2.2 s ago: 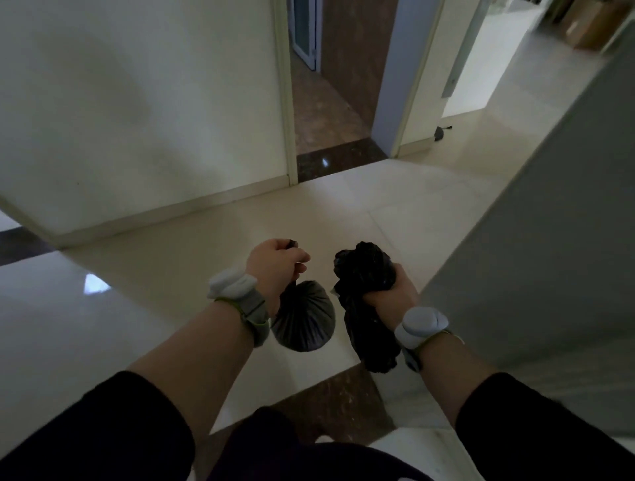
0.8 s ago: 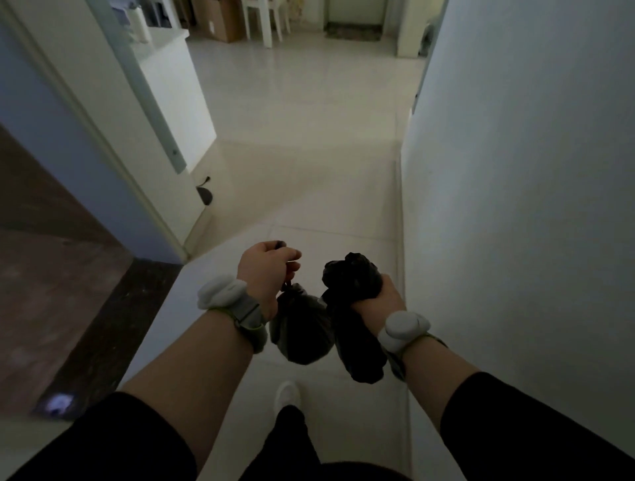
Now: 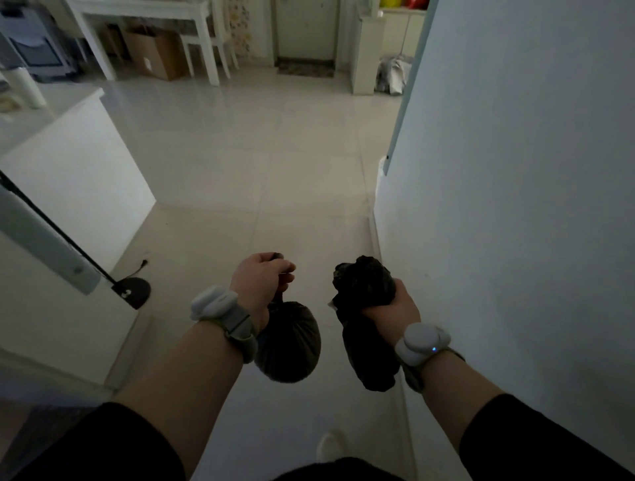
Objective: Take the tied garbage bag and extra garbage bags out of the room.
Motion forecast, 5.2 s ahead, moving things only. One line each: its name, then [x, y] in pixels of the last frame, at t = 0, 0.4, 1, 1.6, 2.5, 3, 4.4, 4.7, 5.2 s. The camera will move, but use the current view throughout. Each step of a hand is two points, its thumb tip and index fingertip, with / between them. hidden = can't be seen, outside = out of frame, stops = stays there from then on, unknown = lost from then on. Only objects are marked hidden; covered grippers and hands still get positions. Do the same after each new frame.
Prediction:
small tied black garbage bag: [289, 341] [298, 251] [276, 178] [284, 122] [291, 72] [301, 55] [323, 34] [330, 37] [339, 47]
crumpled spare black garbage bag: [364, 282] [337, 192] [315, 113] [309, 70] [315, 31] [320, 20] [338, 6] [347, 8] [355, 17]
new black garbage bag: [369, 346] [338, 234] [314, 141] [308, 91] [315, 45] [318, 32] [334, 13] [342, 15] [350, 21]
left hand: [287, 264]/[286, 259] [279, 171]/[285, 169] [277, 100]/[282, 99] [279, 58]/[281, 59] [292, 22]/[294, 19] [302, 10]/[303, 8] outside/[329, 0] [333, 4]/[334, 5] [342, 21]/[343, 20]
right hand: [355, 305]/[368, 291] [334, 209]/[345, 193] [310, 122]/[319, 116] [307, 80]/[313, 71] [314, 37]/[317, 32] [318, 25]/[322, 21] [336, 8]/[340, 7] [344, 9]/[349, 10] [352, 17]/[358, 18]

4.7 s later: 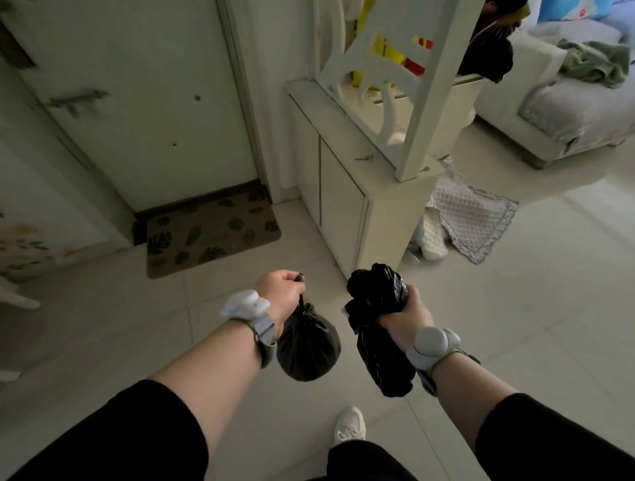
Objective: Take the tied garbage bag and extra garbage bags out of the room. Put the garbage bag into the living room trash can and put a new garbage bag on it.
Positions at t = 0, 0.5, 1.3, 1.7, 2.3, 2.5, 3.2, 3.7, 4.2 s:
small tied black garbage bag: [309, 344] [318, 279] [326, 265] [327, 259] [327, 259] hidden hidden hidden hidden
crumpled spare black garbage bag: [378, 289] [373, 231] [358, 237] [371, 231] [513, 218] [616, 218] outside outside outside
new black garbage bag: [383, 354] [370, 272] [344, 263] [353, 259] [484, 252] [581, 256] outside outside outside
left hand: [302, 284]/[304, 276] [315, 235]/[319, 232] [327, 240]/[325, 241] [338, 231]/[341, 230] [481, 220]/[481, 221] [573, 224]/[572, 227] outside outside outside
right hand: [374, 314]/[387, 287] [367, 244]/[382, 231] [348, 241]/[363, 240] [362, 236]/[379, 235] [496, 224]/[524, 221] [596, 227]/[627, 224] outside outside outside

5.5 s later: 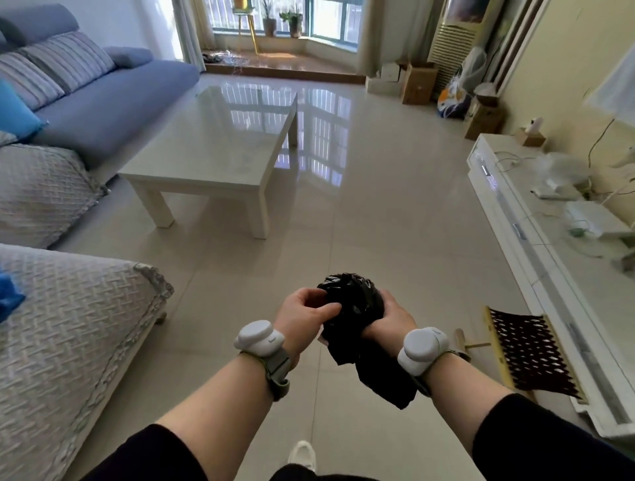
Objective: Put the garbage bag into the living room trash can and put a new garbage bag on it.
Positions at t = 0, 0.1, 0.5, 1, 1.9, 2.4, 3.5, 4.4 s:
crumpled spare black garbage bag: [350, 300] [347, 271] [353, 195] [349, 139] [353, 79] [338, 64] [307, 52] [274, 62]
new black garbage bag: [378, 365] [372, 326] [372, 222] [370, 148] [373, 79] [359, 64] [326, 43] [293, 41]
left hand: [338, 305]/[328, 291] [335, 270]/[327, 258] [345, 187]/[339, 181] [343, 127]/[335, 123] [349, 67]/[349, 67] [333, 53]/[333, 53] [305, 43]/[304, 47] [275, 54]/[274, 58]
right hand: [350, 328]/[357, 291] [346, 292]/[354, 262] [358, 202]/[357, 188] [362, 134]/[356, 129] [369, 76]/[366, 69] [357, 60]/[354, 56] [324, 38]/[323, 37] [290, 39]/[288, 39]

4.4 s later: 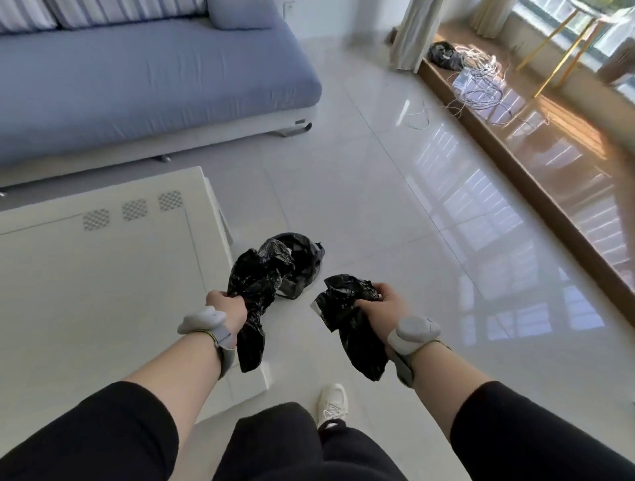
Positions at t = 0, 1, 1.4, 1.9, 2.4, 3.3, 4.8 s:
crumpled spare black garbage bag: [254, 296] [199, 256] [211, 269] stops
new black garbage bag: [355, 322] [294, 263] [313, 258] [336, 265] [328, 266] [318, 257] [318, 253]
used black garbage bag with trash: [296, 263] [296, 263] [296, 263] [291, 254] [289, 259] [284, 247] [284, 247]
left hand: [235, 301]/[231, 304] [203, 265]/[189, 267] [242, 247]/[225, 238] [287, 272]/[275, 279] [295, 276]/[288, 284] [271, 264]/[276, 263] [299, 239]/[303, 250]
right hand: [355, 305]/[357, 291] [288, 253]/[288, 249] [314, 249]/[305, 245] [329, 252]/[328, 254] [321, 251]/[322, 252] [305, 247]/[306, 246] [303, 244]/[301, 243]

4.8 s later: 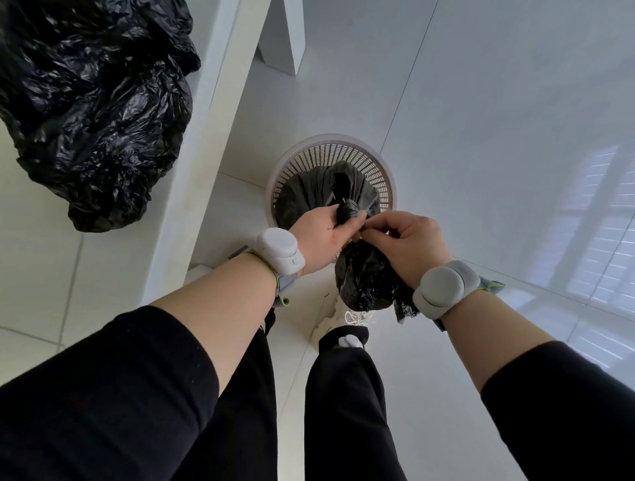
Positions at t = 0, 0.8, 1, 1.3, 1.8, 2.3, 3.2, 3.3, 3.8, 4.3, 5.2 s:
new black garbage bag: [369, 279] [351, 279] [351, 275] [363, 255] [389, 257] [372, 277] [350, 290] [351, 286] [357, 281] [350, 274] [345, 279]
used black garbage bag with trash: [327, 192] [325, 191] [325, 191] [329, 194] [326, 206] [326, 204] [326, 201] [326, 200] [324, 205] [325, 202] [330, 198]
left hand: [363, 212]/[352, 239] [329, 231]/[341, 222] [336, 229]/[340, 221] [315, 212]/[314, 218] [259, 220]/[264, 232] [278, 211]/[287, 219] [326, 245]/[343, 240] [330, 240]/[346, 235] [314, 218]/[328, 222] [331, 243]/[336, 242] [341, 219]/[340, 218]
right hand: [362, 229]/[358, 226] [343, 231]/[328, 220] [343, 226]/[338, 224] [381, 213]/[378, 212] [412, 226]/[409, 226] [385, 243]/[383, 242] [348, 257]/[339, 217] [343, 245]/[341, 234] [362, 244]/[372, 255] [351, 235]/[344, 220] [353, 217]/[353, 218]

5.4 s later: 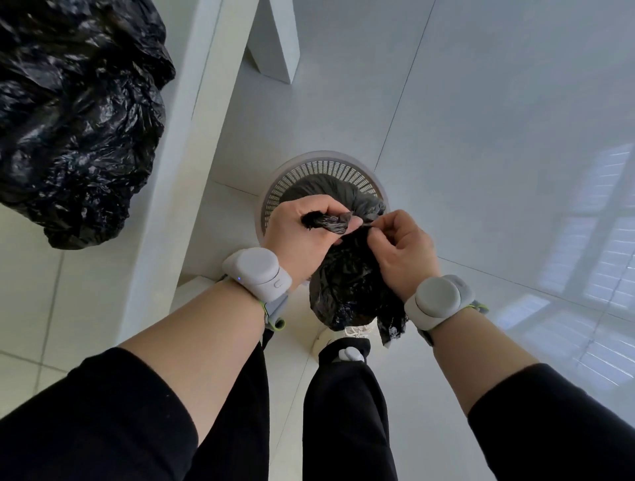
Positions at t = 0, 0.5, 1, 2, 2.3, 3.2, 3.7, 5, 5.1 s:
new black garbage bag: [351, 290] [450, 284] [503, 303] [432, 281] [394, 264] [311, 227] [325, 229] [324, 197] [326, 192]
used black garbage bag with trash: [332, 197] [421, 162] [505, 204] [403, 302] stops
left hand: [357, 219]/[352, 222] [507, 163]/[503, 179] [521, 196]/[529, 200] [419, 242]/[386, 220] [390, 252]/[381, 240] [250, 249]/[256, 237] [284, 244]/[276, 221] [256, 203]/[262, 168] [259, 194]/[263, 161]
right hand: [370, 228]/[369, 231] [499, 226]/[503, 233] [566, 267]/[559, 264] [473, 231]/[423, 246] [389, 250]/[397, 248] [338, 241]/[384, 215] [349, 215]/[356, 235] [372, 166]/[372, 176] [375, 155]/[374, 166]

